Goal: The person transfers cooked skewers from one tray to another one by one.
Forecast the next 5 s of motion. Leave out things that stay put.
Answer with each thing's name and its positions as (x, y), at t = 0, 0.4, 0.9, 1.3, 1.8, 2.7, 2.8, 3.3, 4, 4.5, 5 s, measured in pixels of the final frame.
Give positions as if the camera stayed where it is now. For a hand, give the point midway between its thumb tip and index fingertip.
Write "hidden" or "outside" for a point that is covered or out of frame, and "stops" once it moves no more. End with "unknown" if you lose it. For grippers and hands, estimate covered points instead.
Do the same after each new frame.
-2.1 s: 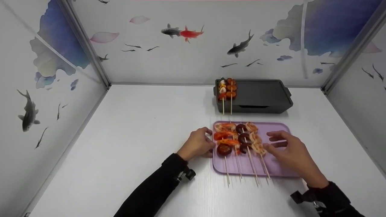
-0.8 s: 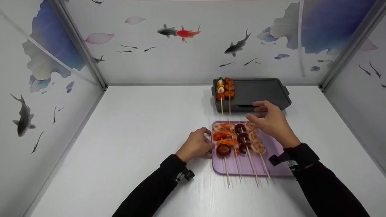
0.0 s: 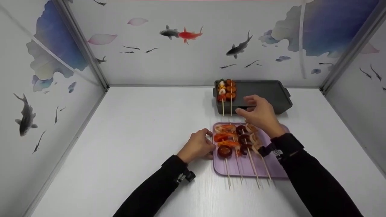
skewer of orange-brown round slices: (231, 96) (231, 96) (231, 96) (231, 96) (232, 96) (233, 96) (233, 96) (236, 96) (238, 98) (243, 101) (248, 106)
right hand: (243, 106) (237, 103) (233, 103) (232, 104) (234, 105) (236, 107) (237, 107) (240, 108) (244, 111) (249, 116) (254, 123)

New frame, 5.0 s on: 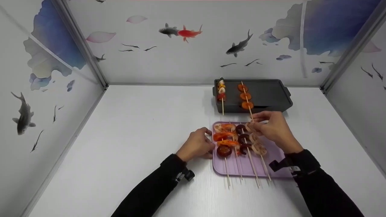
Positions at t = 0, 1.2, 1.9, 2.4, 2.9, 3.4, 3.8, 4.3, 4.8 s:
skewer of orange-brown round slices: (247, 105) (254, 117) (260, 123) (263, 128) (264, 134) (268, 139) (269, 143) (270, 145) (271, 146)
right hand: (254, 122) (261, 135) (267, 143) (270, 148) (272, 153) (276, 157) (278, 161) stops

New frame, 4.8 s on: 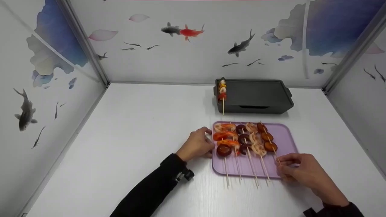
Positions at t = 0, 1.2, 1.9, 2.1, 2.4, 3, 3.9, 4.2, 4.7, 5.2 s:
right hand: (279, 164) (279, 161) (282, 158) (282, 156) (282, 152) (277, 142) (263, 123) (257, 117) (251, 111) (243, 106)

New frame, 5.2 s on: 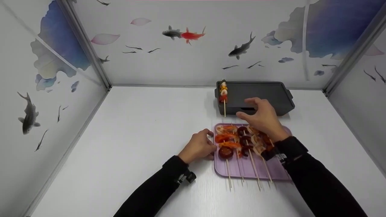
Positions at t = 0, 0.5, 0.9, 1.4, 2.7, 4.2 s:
right hand: (244, 108) (235, 106) (230, 107) (226, 108) (229, 108) (235, 114)

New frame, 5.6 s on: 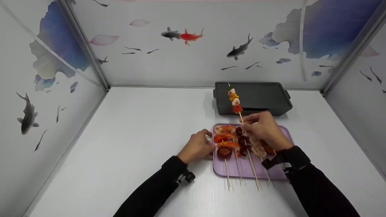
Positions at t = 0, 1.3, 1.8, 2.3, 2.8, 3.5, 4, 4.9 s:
colorful mixed vegetable skewer: (237, 108) (255, 121) (264, 125) (270, 130) (278, 136) (283, 143) (284, 147) (284, 151)
right hand: (244, 125) (262, 140) (271, 144) (278, 148) (285, 153) (290, 161) (291, 165) (291, 168)

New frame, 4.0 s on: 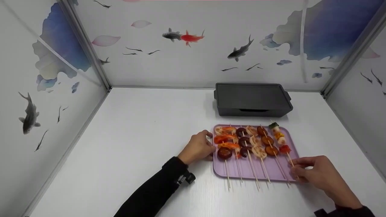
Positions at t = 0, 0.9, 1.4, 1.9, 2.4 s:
right hand: (291, 166) (291, 170) (290, 169) (291, 162) (292, 154)

